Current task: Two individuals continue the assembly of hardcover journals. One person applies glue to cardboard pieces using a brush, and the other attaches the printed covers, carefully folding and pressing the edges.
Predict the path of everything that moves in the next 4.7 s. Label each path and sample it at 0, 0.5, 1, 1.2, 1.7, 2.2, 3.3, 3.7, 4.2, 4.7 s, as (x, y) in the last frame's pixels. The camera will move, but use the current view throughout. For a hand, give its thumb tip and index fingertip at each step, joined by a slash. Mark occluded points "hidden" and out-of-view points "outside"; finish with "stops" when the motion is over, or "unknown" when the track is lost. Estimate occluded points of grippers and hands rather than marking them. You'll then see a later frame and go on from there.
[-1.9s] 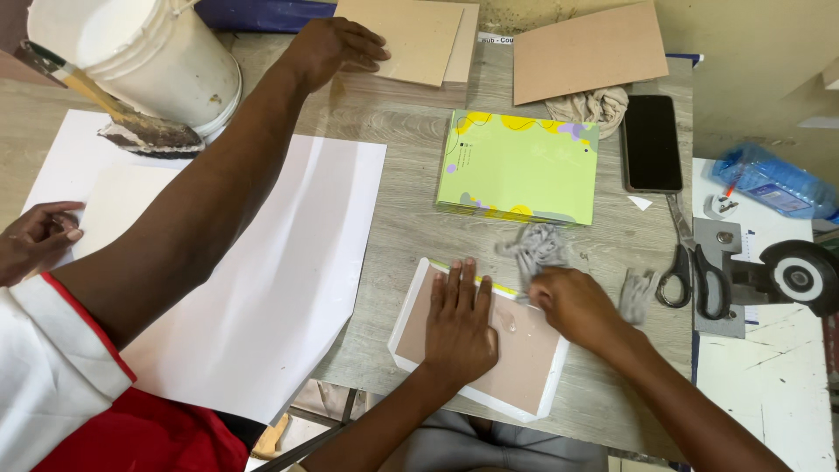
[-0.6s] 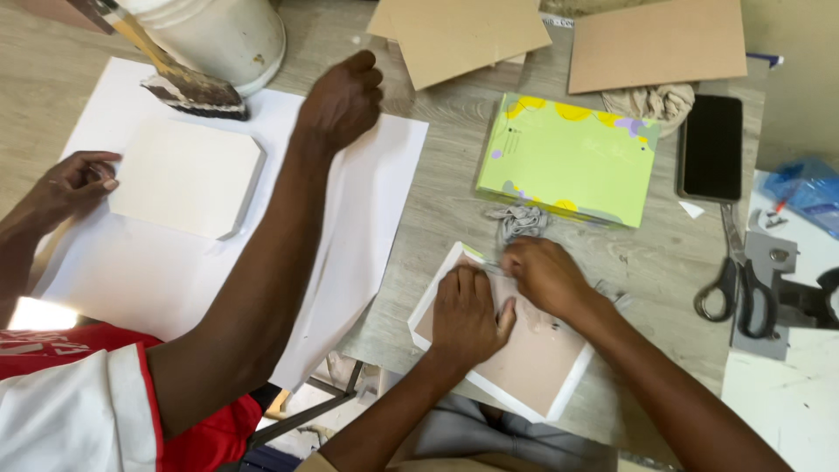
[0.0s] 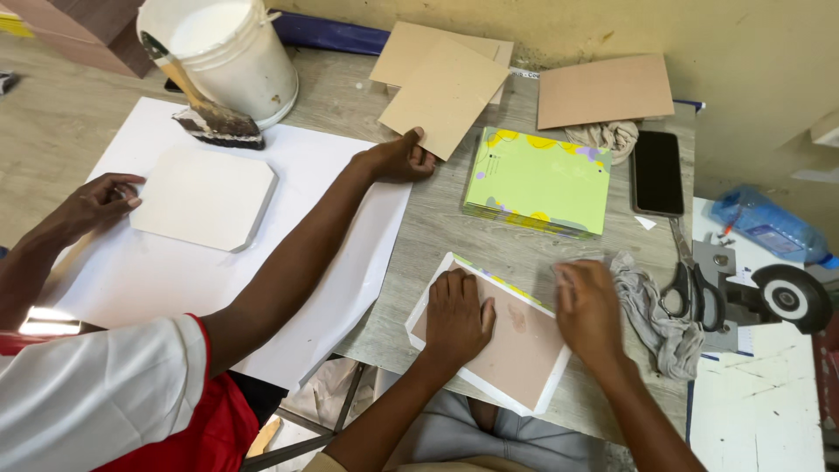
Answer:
cardboard panel with green printed cover: (498, 336) (514, 329) (488, 363) (495, 360) (497, 324) (494, 320) (503, 322) stops
grey wiping rag: (655, 319) (655, 319) (655, 319) (655, 319) (655, 319) (655, 319) (578, 268) (606, 328) (654, 307) hidden
left hand: (491, 300)/(472, 284) (476, 304)/(429, 271) (456, 328)/(475, 332) (489, 317)/(507, 297) (451, 279)/(461, 263) (456, 269)/(465, 257) (513, 297)/(523, 285) (509, 293)/(529, 274) (511, 301)/(513, 267) (504, 295)/(486, 264)
right hand: (565, 285)/(557, 269) (519, 262)/(511, 271) (546, 352)/(552, 331) (526, 339)/(521, 303) (530, 312)/(554, 285) (537, 311)/(556, 290) (529, 276)/(524, 271) (607, 337)/(614, 350) (563, 301)/(563, 277) unknown

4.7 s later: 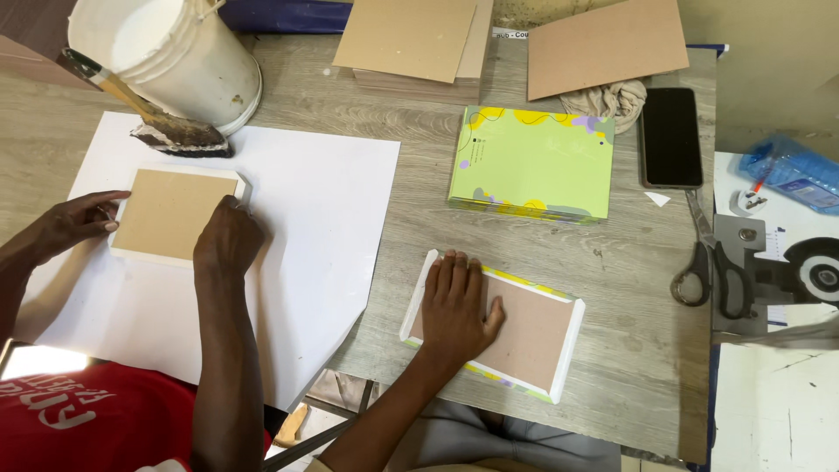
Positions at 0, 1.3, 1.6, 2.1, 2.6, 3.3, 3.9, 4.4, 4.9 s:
cardboard panel with green printed cover: (498, 328) (491, 328) (499, 331) (497, 344) (528, 401) (584, 471) (573, 468) (564, 398) (496, 409)
grey wiping rag: hidden (581, 267) (688, 313) (647, 303) stops
left hand: (498, 298)/(476, 265) (464, 302)/(467, 292) (462, 302)/(469, 291) (455, 294)/(435, 269) (480, 328)/(480, 332) (526, 407)/(535, 394) (531, 396)/(531, 405) (441, 461)/(486, 373) (417, 394)/(445, 395)

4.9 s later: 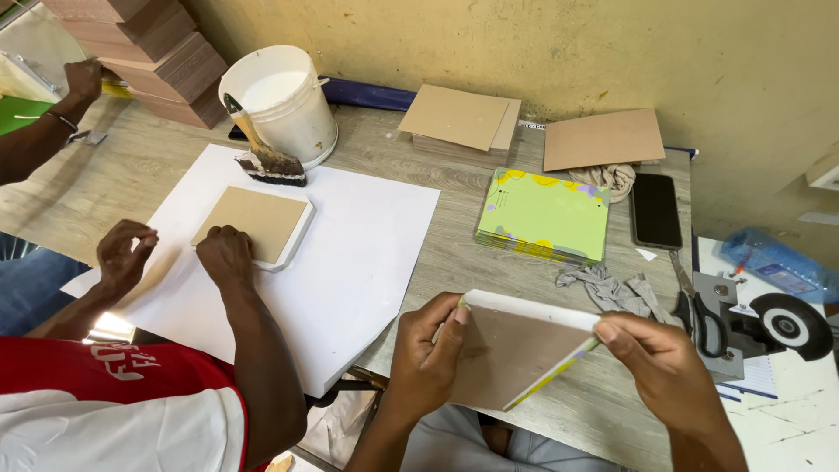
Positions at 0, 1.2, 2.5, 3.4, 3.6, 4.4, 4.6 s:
cardboard panel with green printed cover: (515, 350) (490, 381) (505, 345) (478, 360) (479, 362) (479, 370) (476, 362)
grey wiping rag: (616, 292) (616, 292) (616, 292) (616, 292) (616, 292) (520, 254) (537, 279)
left hand: (467, 309)/(482, 325) (519, 316)/(507, 338) (491, 300)/(488, 270) (496, 323)/(518, 297) (487, 330)/(512, 314) (491, 329)/(499, 329) (485, 329)/(496, 326)
right hand: (601, 330)/(583, 321) (526, 325)/(523, 328) (550, 290)/(543, 284) (536, 362)/(547, 332) (618, 348)/(620, 342) (478, 284)/(485, 286) (545, 339)/(552, 341)

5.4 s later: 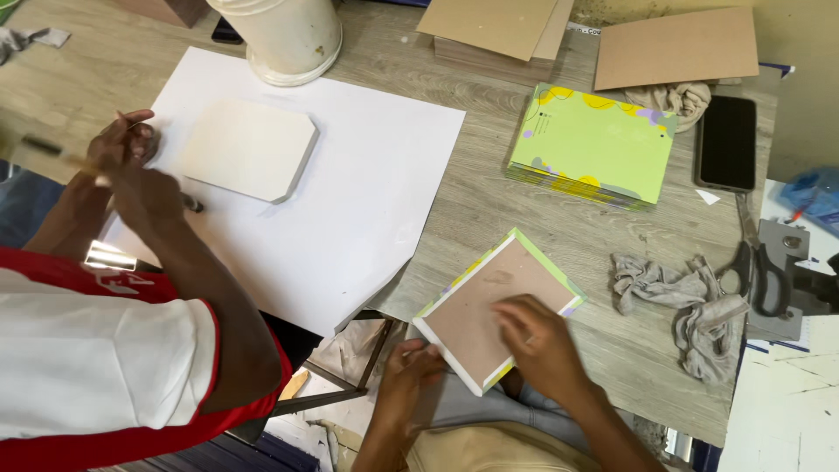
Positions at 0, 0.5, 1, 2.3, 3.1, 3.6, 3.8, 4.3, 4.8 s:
cardboard panel with green printed cover: (496, 312) (545, 311) (561, 311) (556, 383) (531, 362) (511, 409) (510, 405) (511, 369) (536, 387)
left hand: (429, 347)/(421, 342) (454, 322)/(446, 298) (476, 294)/(475, 285) (513, 312)/(507, 327) (514, 330)/(531, 316) (538, 359)/(543, 357) (535, 346)/(526, 363) (484, 296)/(467, 316) (494, 309)/(492, 335)
right hand: (510, 319)/(500, 305) (463, 289)/(460, 298) (494, 290)/(483, 295) (516, 322)/(526, 332) (541, 335)/(534, 286) (551, 350)/(556, 356) (542, 347)/(543, 344) (592, 321)/(572, 305) (596, 323)/(582, 333)

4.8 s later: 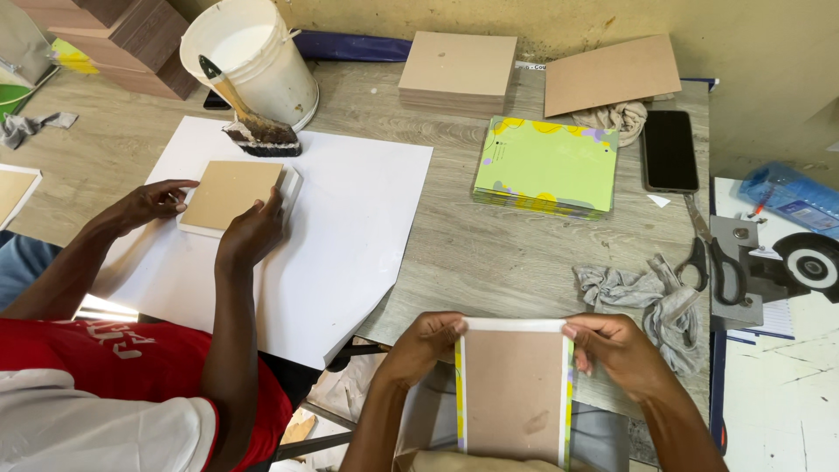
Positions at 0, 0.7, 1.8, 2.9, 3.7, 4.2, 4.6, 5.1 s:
cardboard panel with green printed cover: (514, 391) (502, 290) (458, 328) (462, 324) (470, 326) (501, 339) (509, 374) (518, 374)
grey wiping rag: (645, 302) (645, 302) (621, 275) (562, 290) (672, 333) (660, 336) stops
left hand: (466, 319)/(467, 344) (477, 244)/(487, 222) (485, 303)/(508, 293) (478, 312)/(496, 303) (372, 352)/(385, 364) (440, 374)/(437, 394) (429, 331)/(449, 344) (431, 317)/(440, 349)
right hand: (566, 326)/(556, 337) (549, 246)/(546, 230) (559, 255)/(561, 237) (509, 280)/(506, 283) (632, 307)/(629, 288) (568, 310)/(551, 307) (576, 313)/(559, 328) (584, 318)/(576, 343)

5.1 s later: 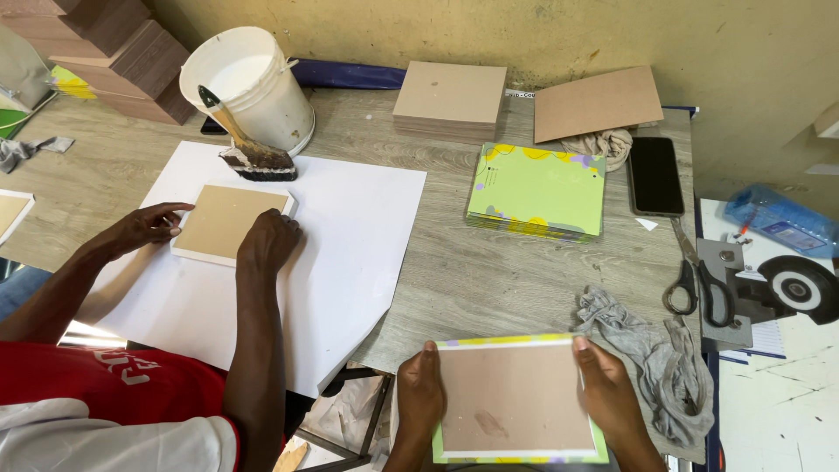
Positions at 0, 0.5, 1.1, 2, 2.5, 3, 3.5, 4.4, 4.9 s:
cardboard panel with green printed cover: (514, 400) (511, 337) (544, 180) (542, 184) (542, 184) (541, 183) (538, 190) stops
tan cardboard panel with white paper flaps: (232, 223) (232, 223) (232, 223) (232, 223) (232, 223) (232, 223) (232, 223) (431, 262) (528, 394)
left hand: (427, 343)/(436, 375) (447, 367)/(459, 384) (485, 204)/(469, 193) (502, 222)/(474, 191) (498, 222)/(471, 194) (490, 226)/(466, 202) (290, 299)/(307, 289) (409, 305)/(406, 286) (449, 327)/(472, 308)
right hand: (578, 342)/(571, 367) (587, 364)/(593, 408) (598, 222)/(611, 211) (567, 231)/(607, 211) (561, 233)/(609, 211) (580, 230)/(612, 214) (621, 344)/(616, 332) (550, 310)/(547, 282) (574, 364)/(555, 356)

